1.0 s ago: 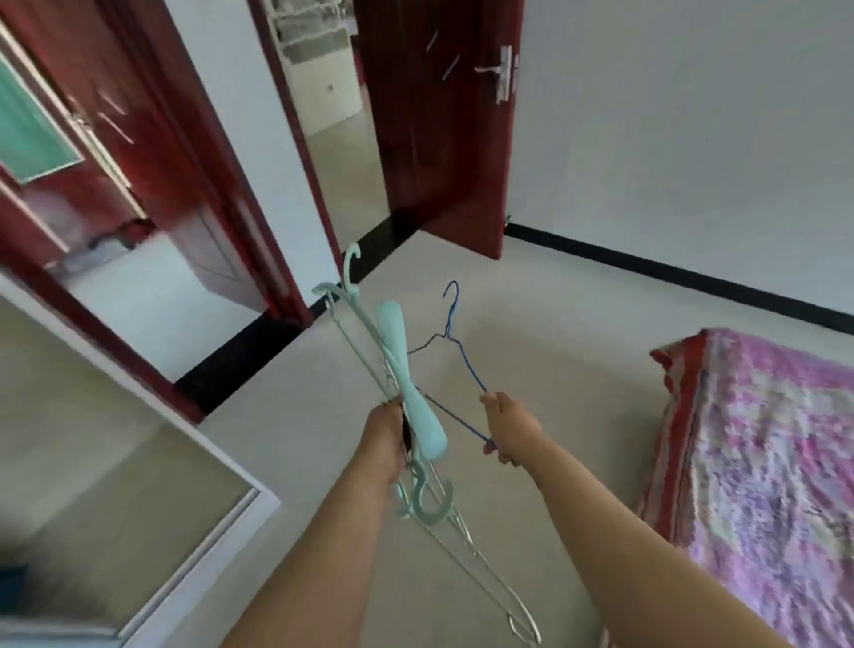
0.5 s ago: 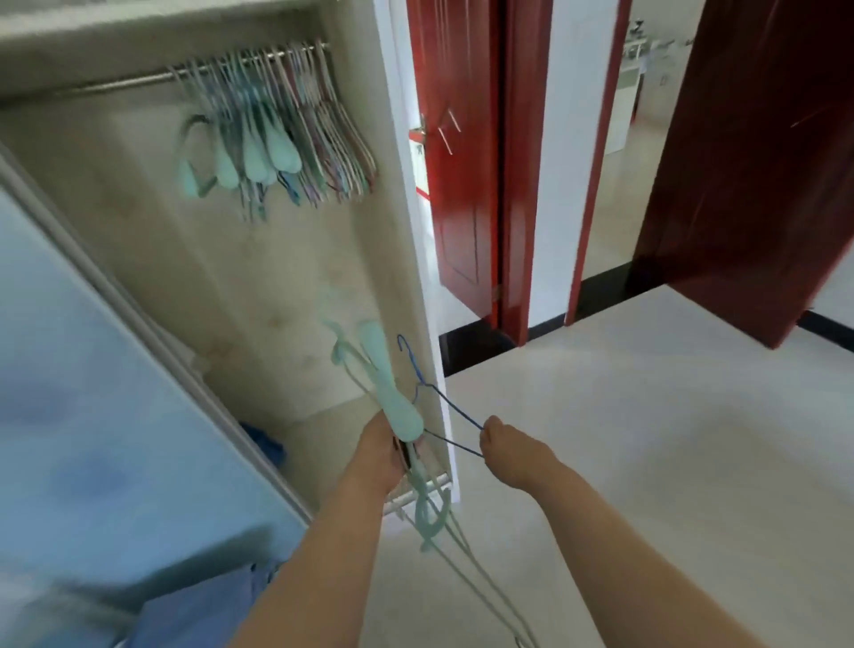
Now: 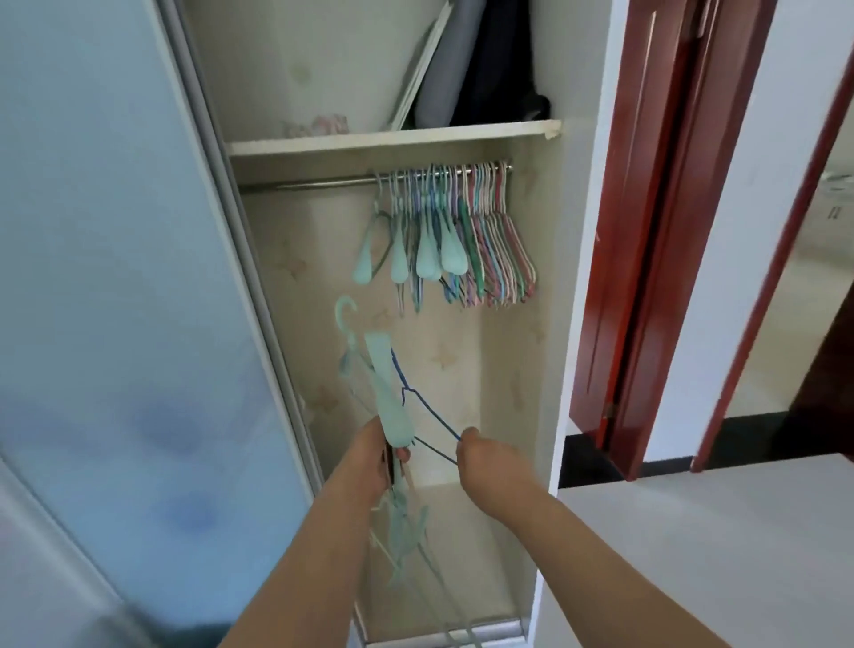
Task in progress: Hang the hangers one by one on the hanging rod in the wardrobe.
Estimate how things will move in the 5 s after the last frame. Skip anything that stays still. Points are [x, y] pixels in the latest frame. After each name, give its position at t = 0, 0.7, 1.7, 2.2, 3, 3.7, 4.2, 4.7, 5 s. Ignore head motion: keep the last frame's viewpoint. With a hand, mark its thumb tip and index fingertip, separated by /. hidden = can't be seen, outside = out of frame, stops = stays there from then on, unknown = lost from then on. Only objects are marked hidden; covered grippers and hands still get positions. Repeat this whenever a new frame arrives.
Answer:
blue wire hanger: [419, 414] [333, 234] [369, 264] stops
mint green plastic hanger: [370, 378] [316, 292] [323, 279] [339, 226] [387, 236] stops
white wire hanger: [439, 527] [331, 384] [334, 371] [330, 368] [325, 329] [341, 338] [342, 331] [350, 338] [383, 373]
mint green plastic hanger: [396, 474] [322, 372] [330, 365] [326, 371] [315, 329] [331, 357] [322, 368] [334, 344] [331, 336]
white wire hanger: [434, 581] [346, 458] [344, 436] [321, 437] [342, 405] [355, 421] [327, 447] [339, 430] [335, 424]
left hand: [392, 422]/[398, 425] [325, 327]/[330, 325] [344, 302]/[350, 321] [337, 318]/[339, 341] [323, 284]/[336, 286] [335, 294]/[343, 302] [329, 302]/[346, 327] [339, 327]/[342, 328] [345, 338]/[343, 331]
right hand: [472, 450]/[471, 450] [365, 269]/[368, 267] [319, 292]/[347, 300] [360, 235]/[376, 253] [407, 239]/[412, 225] [357, 339]/[361, 363] [389, 331]/[403, 340] [415, 337]/[421, 352] [439, 366]/[444, 385]

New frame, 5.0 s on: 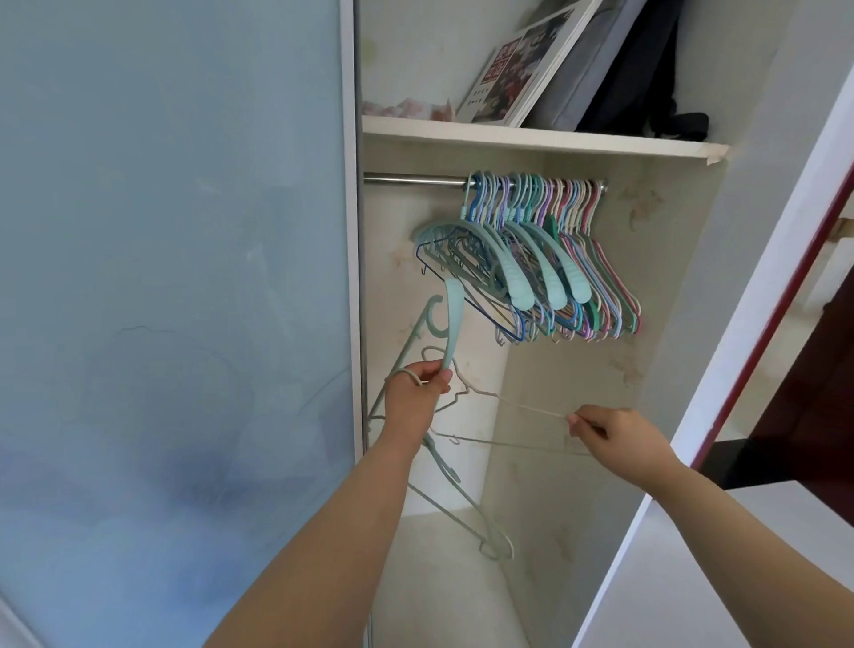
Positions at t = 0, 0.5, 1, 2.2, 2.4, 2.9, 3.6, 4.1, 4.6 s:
white wire hanger: [500, 418] [498, 344] [450, 262] [463, 280] stops
mint green plastic hanger: [430, 367] [430, 402] [414, 370] [488, 425] [490, 425] [513, 434] [448, 278] [452, 245] [452, 238]
white wire hanger: [440, 481] [470, 472] [458, 470] [481, 475] [486, 499] [438, 536] [433, 484] [452, 413] [472, 398]
left hand: [446, 371]/[446, 363] [426, 348]/[427, 345] [425, 325]/[422, 320] [435, 363]/[436, 365] [461, 387]/[461, 385] [462, 369]/[466, 402] [427, 384]/[431, 395] [431, 315]/[436, 333] [431, 294]/[449, 316]
right hand: [572, 414]/[577, 438] [541, 356]/[530, 349] [473, 244]/[462, 236] [540, 494]/[534, 496] [555, 467]/[552, 494] [552, 467]/[561, 481] [471, 283]/[468, 306] [461, 237]/[463, 257] [463, 239]/[468, 245]

